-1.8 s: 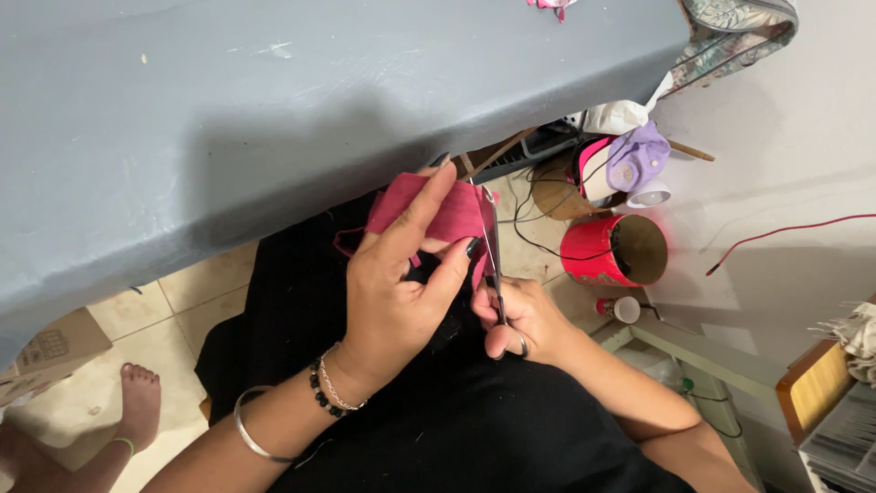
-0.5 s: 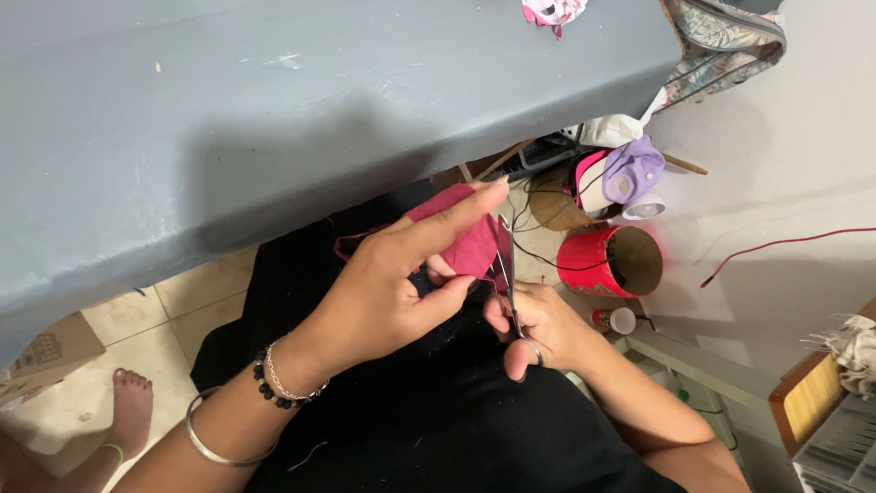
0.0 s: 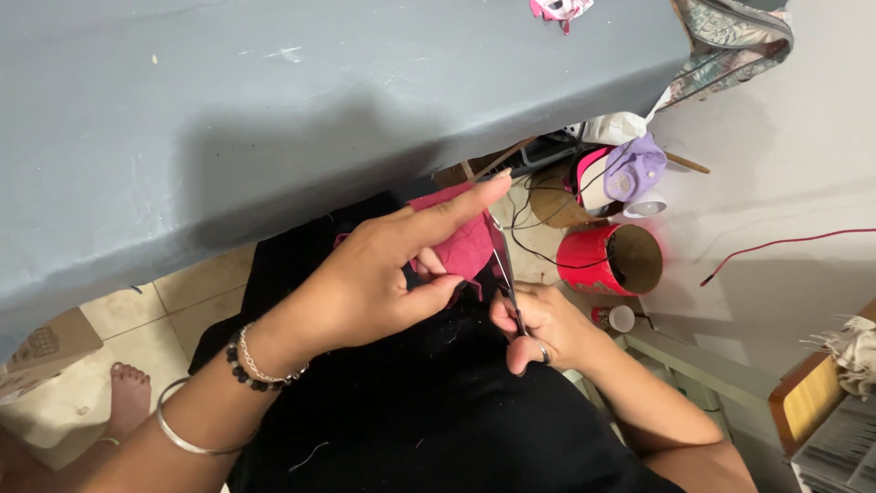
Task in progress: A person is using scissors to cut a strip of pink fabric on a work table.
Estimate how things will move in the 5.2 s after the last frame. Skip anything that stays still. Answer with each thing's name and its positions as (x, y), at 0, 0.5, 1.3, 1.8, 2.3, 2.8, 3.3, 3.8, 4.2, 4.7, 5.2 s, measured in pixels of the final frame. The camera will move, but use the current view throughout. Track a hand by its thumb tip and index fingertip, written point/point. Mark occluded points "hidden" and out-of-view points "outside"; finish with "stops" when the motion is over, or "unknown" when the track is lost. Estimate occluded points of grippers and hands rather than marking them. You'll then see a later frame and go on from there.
pink fabric piece: (464, 241) (462, 248) (463, 232) (464, 248) (465, 258) (453, 278) (447, 282) (448, 285) (446, 283) (462, 230) (455, 222)
metal scissors: (508, 285) (516, 295) (519, 299) (516, 302) (517, 309) (516, 314) (516, 315) (516, 316) (515, 316) (513, 316) (511, 307)
left hand: (445, 287)/(504, 187) (434, 289)/(520, 203) (467, 274)/(500, 186) (461, 275)/(512, 201) (451, 285)/(518, 220) (449, 301)/(525, 241) (441, 302)/(523, 237) (450, 309)/(525, 242) (447, 306)/(522, 239) (452, 250)/(495, 203) (445, 262)/(464, 178)
right hand: (522, 362)/(515, 330) (535, 368)/(528, 337) (542, 376)/(536, 343) (540, 374)/(530, 339) (545, 378)/(545, 342) (547, 382)/(542, 346) (548, 382)/(549, 346) (550, 382)/(547, 346) (545, 382)/(547, 347) (540, 388)/(551, 346) (530, 381)/(527, 347)

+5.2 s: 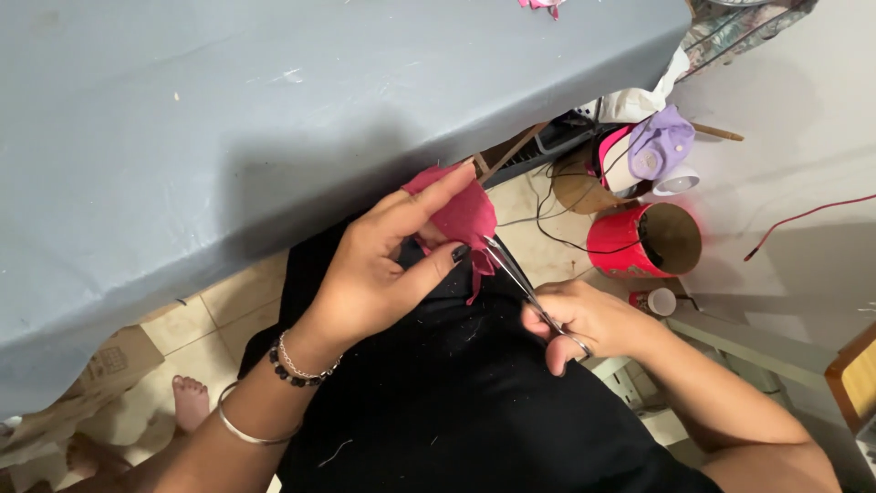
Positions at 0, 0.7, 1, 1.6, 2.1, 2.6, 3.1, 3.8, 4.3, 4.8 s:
pink fabric piece: (460, 215) (465, 212) (467, 210) (464, 211) (463, 208) (464, 212) (466, 215) (475, 231) stops
metal scissors: (530, 294) (511, 283) (508, 280) (509, 269) (508, 267) (510, 270) (515, 274) (520, 276) stops
left hand: (455, 254)/(465, 172) (480, 247)/(458, 165) (483, 246)/(457, 165) (485, 244)/(445, 176) (481, 244)/(446, 171) (473, 253)/(455, 169) (466, 258)/(473, 175) (461, 273)/(492, 188) (455, 274)/(489, 188) (465, 279)/(498, 188)
right hand: (553, 365)/(551, 333) (527, 352)/(511, 317) (518, 349)/(506, 312) (522, 341)/(506, 316) (517, 342)/(510, 317) (515, 345)/(518, 317) (521, 351)/(526, 320) (531, 351)/(518, 315) (532, 349)/(525, 320) (543, 356)/(521, 321)

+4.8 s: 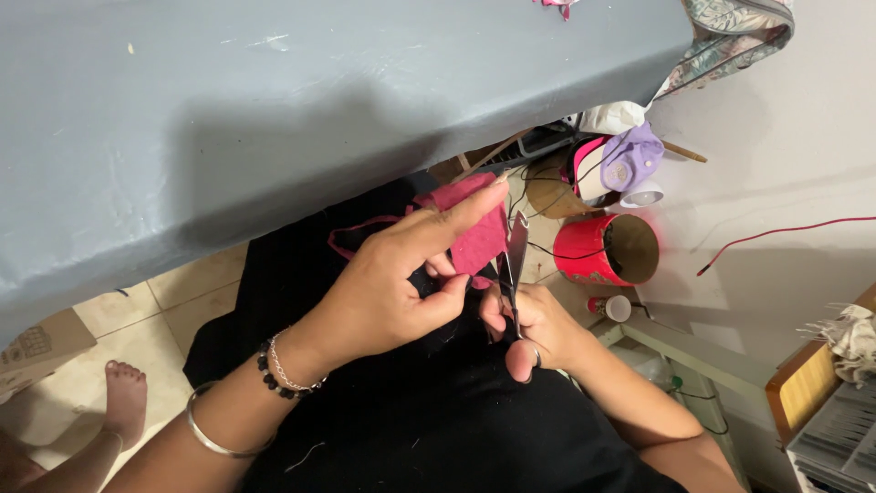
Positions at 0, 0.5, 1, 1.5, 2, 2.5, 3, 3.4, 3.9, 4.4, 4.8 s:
pink fabric piece: (475, 234) (478, 237) (472, 241) (467, 253) (463, 261) (470, 272) (462, 279) (457, 285) (459, 292) (458, 296) (455, 278)
metal scissors: (513, 283) (512, 282) (513, 286) (520, 297) (526, 316) stops
left hand: (455, 283)/(501, 190) (463, 283)/(498, 193) (447, 289)/(508, 201) (431, 302)/(513, 221) (464, 291)/(502, 247) (473, 298)/(508, 250) (464, 306)/(510, 255) (465, 313)/(514, 258) (466, 317)/(516, 264) (463, 317)/(519, 268) (458, 311)/(511, 251)
right hand: (527, 367)/(502, 327) (522, 361)/(503, 325) (524, 362)/(516, 330) (539, 371)/(534, 339) (552, 382)/(552, 350) (554, 381)/(544, 345) (557, 381)/(554, 350) stops

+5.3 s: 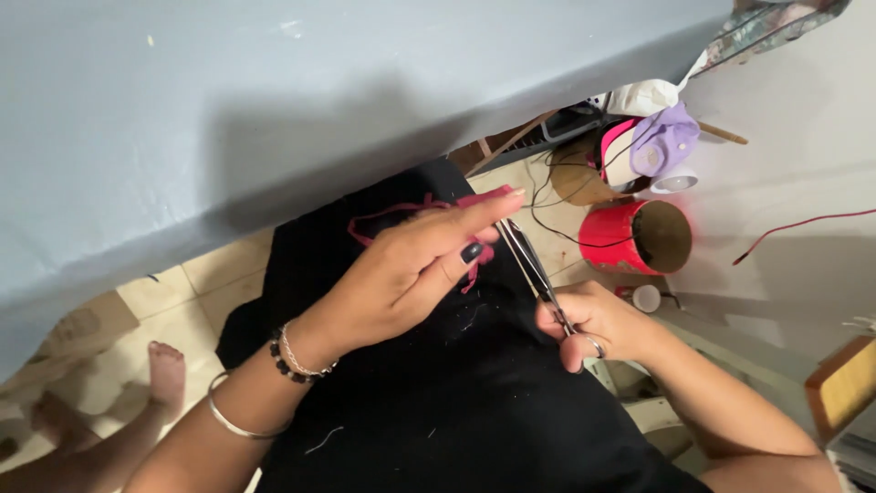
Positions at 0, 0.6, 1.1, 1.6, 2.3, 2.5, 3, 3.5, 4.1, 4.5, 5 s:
pink fabric piece: (479, 236) (500, 223) (475, 222) (478, 190) (496, 198) (493, 203) (486, 203) (483, 203) (481, 203) (476, 201) (476, 213)
metal scissors: (542, 283) (610, 245) (572, 222) (549, 268) (530, 278) (523, 277) (513, 271) (509, 270) (511, 269) (515, 271) (524, 278)
left hand: (463, 251)/(514, 205) (490, 240)/(506, 163) (485, 247)/(480, 187) (486, 223)/(473, 158) (500, 236)/(497, 167) (495, 229)/(493, 170) (496, 234)/(483, 168) (493, 232)/(481, 174) (488, 235)/(480, 177) (482, 239)/(474, 167) (475, 249)/(491, 179)
right hand: (574, 356)/(563, 333) (583, 331)/(552, 288) (512, 271)/(519, 274) (570, 347)/(541, 311) (555, 359)/(526, 317) (549, 356)/(516, 315) (523, 348)/(506, 308) (512, 342)/(502, 305) (515, 339)/(509, 311) (517, 343)/(518, 313) (524, 351)/(531, 319)

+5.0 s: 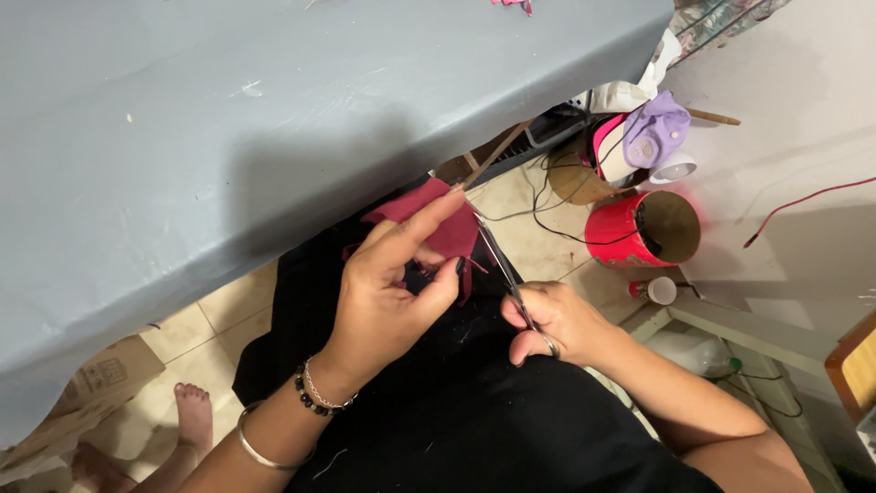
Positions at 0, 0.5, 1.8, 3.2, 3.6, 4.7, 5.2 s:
pink fabric piece: (446, 230) (454, 241) (438, 244) (444, 268) (450, 278) (452, 301) (451, 303)
metal scissors: (512, 285) (513, 285) (532, 300) (544, 313) (541, 316) (542, 322) (541, 323)
left hand: (451, 264)/(455, 196) (459, 275)/(467, 207) (448, 286)/(471, 218) (447, 298)/(479, 231) (453, 310)/(493, 246) (447, 330)/(503, 262) (452, 335)/(506, 263)
right hand: (517, 357)/(524, 324) (527, 360)/(518, 321) (548, 368)/(549, 333) (567, 374)/(566, 343) (569, 378)/(561, 341) (572, 382)/(572, 348) (572, 381)/(571, 348)

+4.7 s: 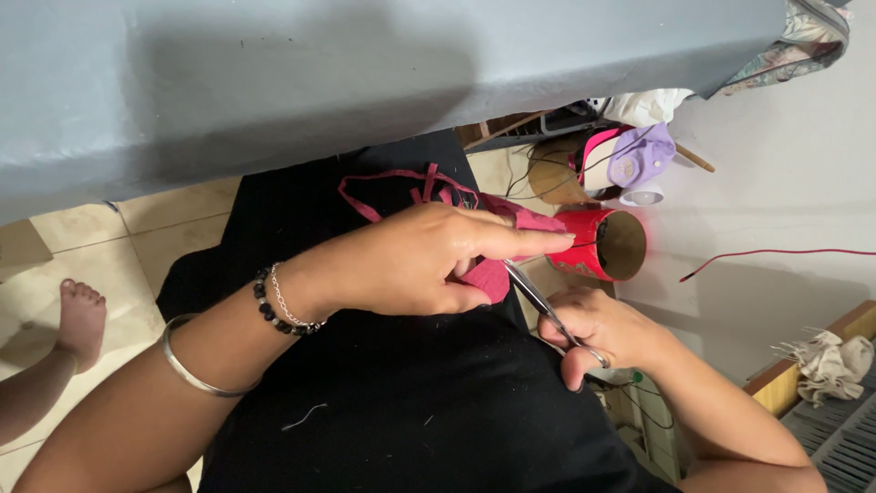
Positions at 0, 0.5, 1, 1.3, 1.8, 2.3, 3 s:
pink fabric piece: (494, 270) (492, 272) (497, 269) (511, 195) (504, 209) (501, 208) (502, 191)
metal scissors: (549, 311) (548, 311) (549, 310) (543, 303) (542, 290) (544, 291) (530, 265)
left hand: (476, 299)/(569, 243) (481, 306)/(572, 245) (485, 306)/(579, 239) (491, 240)/(554, 213) (483, 223)/(527, 176) (486, 215)/(523, 178) (510, 228)/(524, 165)
right hand: (575, 377)/(567, 342) (574, 376)/(566, 343) (572, 375)/(568, 342) (576, 375)/(568, 339) (577, 366)/(554, 334) (577, 366)/(548, 329) (550, 349)/(511, 307)

